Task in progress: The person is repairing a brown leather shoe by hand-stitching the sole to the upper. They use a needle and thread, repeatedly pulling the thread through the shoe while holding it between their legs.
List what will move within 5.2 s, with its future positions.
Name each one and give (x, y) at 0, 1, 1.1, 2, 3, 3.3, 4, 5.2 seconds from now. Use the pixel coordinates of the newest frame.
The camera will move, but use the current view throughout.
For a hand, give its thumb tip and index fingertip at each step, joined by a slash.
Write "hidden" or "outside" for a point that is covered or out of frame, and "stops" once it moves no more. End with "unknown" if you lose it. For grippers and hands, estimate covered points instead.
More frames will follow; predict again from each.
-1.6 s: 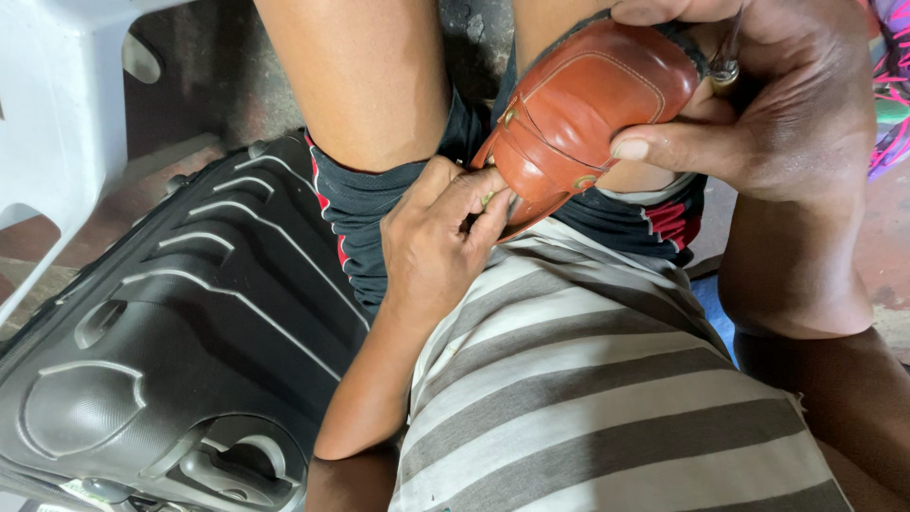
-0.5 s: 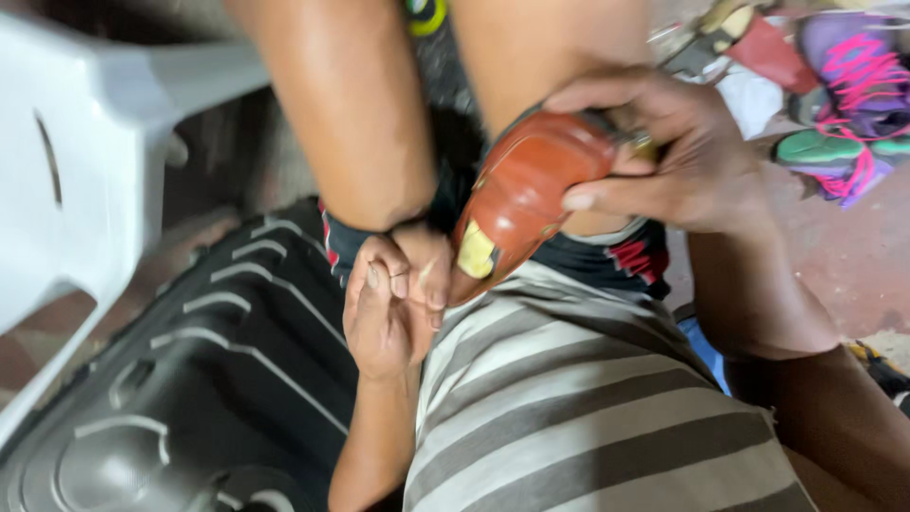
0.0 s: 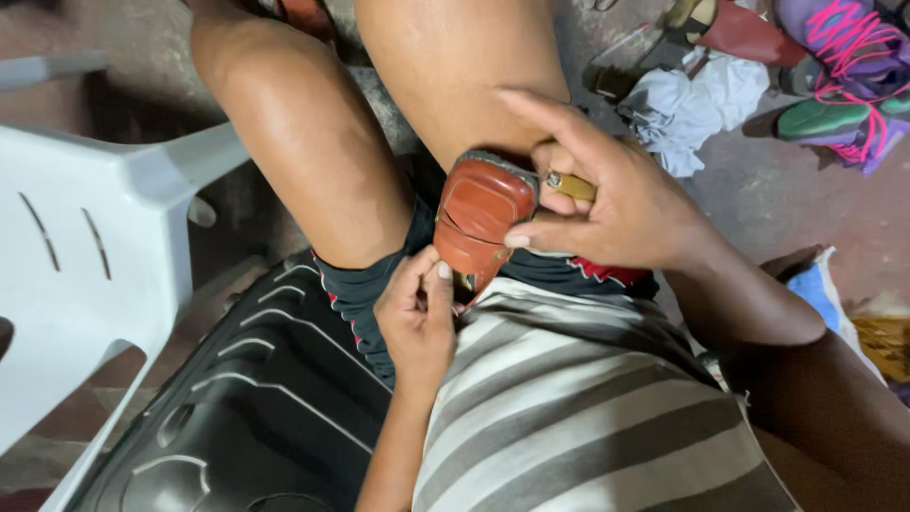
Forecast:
brown leather shoe: (479, 220) (467, 240) (469, 245) (485, 229) (431, 286) (425, 304) (443, 286) (447, 268)
wooden-handled stitching awl: (570, 185) (583, 210) (655, 160) (543, 172) (564, 225) (573, 247) (389, 281) (425, 264)
black thread: hidden (557, 124) (558, 151) hidden (316, 302) (310, 307) (337, 276) (338, 263)
left hand: (443, 274)/(446, 256) (459, 262)/(444, 280) (458, 264)/(443, 284) (460, 285)/(439, 317) (407, 320)/(417, 154) (384, 339)/(437, 173) (410, 333)/(440, 172) (385, 279)/(447, 169)
right hand: (523, 248)/(510, 111) (520, 243)/(493, 142) (509, 247)/(509, 117) (496, 198)/(478, 154) (620, 162)/(595, 143) (536, 231)/(506, 197) (448, 281)/(389, 274) (504, 277)/(442, 260)

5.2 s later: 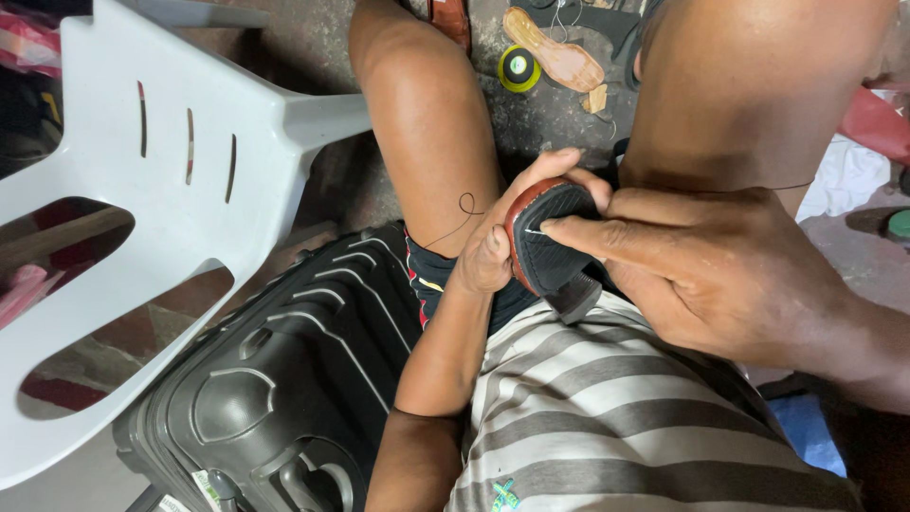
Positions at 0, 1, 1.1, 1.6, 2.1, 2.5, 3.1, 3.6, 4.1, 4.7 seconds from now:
brown leather shoe: (552, 245) (622, 236) (632, 238) (640, 239) (613, 261) (618, 238) (596, 210) (587, 199) (581, 176) (576, 166)
wooden-handled stitching awl: (540, 232) (645, 265) (656, 270) (678, 288) (700, 305) (699, 283) hidden hidden hidden hidden
black thread: (468, 208) (495, 182) (495, 182) (495, 182) (495, 182) (467, 216) (467, 207) (489, 177) (479, 168) (473, 185)
left hand: (495, 239)/(575, 155) (644, 289)/(667, 202) (648, 290)/(674, 196) (655, 289)/(674, 193) (558, 258)/(536, 224) (543, 250)/(575, 229) (566, 270)/(602, 224) (572, 260)/(609, 212) (648, 225)/(640, 195) (645, 212)/(634, 187)
right hand: (613, 262)/(561, 231) (699, 295)/(665, 262) (716, 310)/(670, 271) (708, 304)/(682, 259) (739, 326)/(694, 290) (759, 303)/(715, 268) (749, 302)/(716, 262) (720, 305)/(709, 244) (703, 255)/(688, 225) (676, 225)/(677, 219)

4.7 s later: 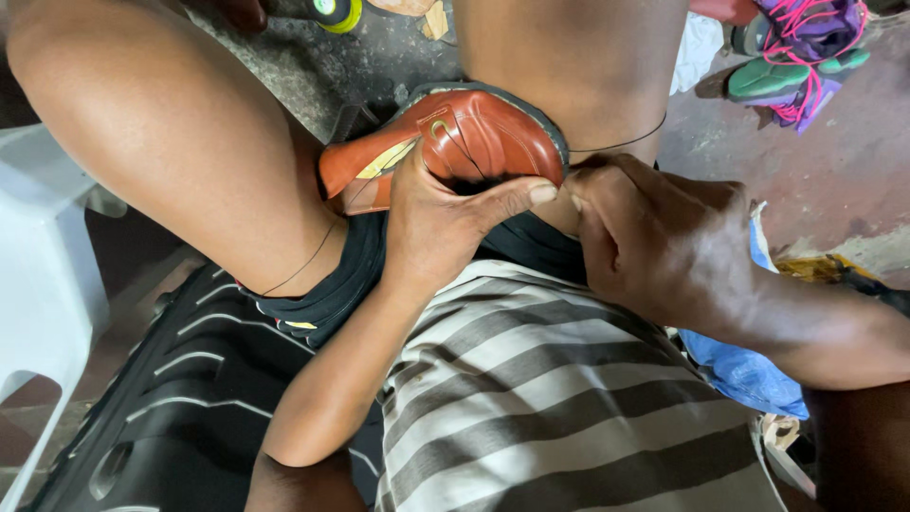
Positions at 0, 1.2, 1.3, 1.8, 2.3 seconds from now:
brown leather shoe: (452, 146) (520, 116) (524, 112) (529, 110) (515, 97)
wooden-handled stitching awl: hidden (768, 138) (773, 128) (759, 106) (750, 84)
black thread: (306, 260) (314, 281) (303, 300) (313, 299) (509, 249)
left hand: (550, 189)/(530, 159) (147, 288)/(147, 282) (174, 292)/(92, 283) (232, 320)/(220, 319) (372, 251)/(338, 249)
right hand: (587, 194)/(587, 190) (709, 127)/(702, 125) (711, 120)/(706, 127) (726, 97)/(714, 102) (713, 89)/(702, 91)

